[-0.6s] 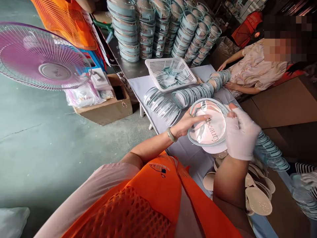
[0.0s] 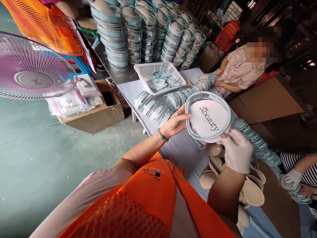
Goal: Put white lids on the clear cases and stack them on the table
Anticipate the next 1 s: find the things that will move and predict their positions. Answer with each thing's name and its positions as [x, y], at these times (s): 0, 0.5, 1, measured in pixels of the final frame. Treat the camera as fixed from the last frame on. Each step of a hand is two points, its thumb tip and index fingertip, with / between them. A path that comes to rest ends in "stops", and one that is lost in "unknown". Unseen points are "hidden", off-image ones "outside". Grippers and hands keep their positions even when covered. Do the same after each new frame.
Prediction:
clear oval case with pale blue rim: [208, 116] [206, 122] outside
left hand: [193, 115]/[194, 105] [195, 122]/[193, 105] outside/[246, 203]

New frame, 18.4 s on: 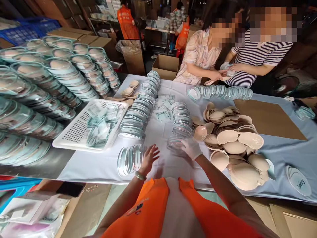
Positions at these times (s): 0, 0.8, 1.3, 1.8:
clear case with white beauty lid: [177, 143] [179, 137] hidden hidden
bunch of clear cases with white lids: [131, 159] [144, 153] [154, 162] [144, 182]
left hand: [155, 144]/[156, 144] [142, 155]/[133, 148] [142, 148]/[148, 141] [137, 151]/[146, 140]

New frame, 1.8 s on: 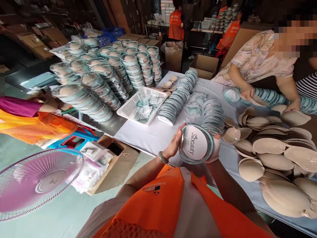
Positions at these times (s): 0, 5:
bunch of clear cases with white lids: [195, 143] [198, 135]
right hand: [216, 131]/[195, 132] [209, 140]/[196, 138]

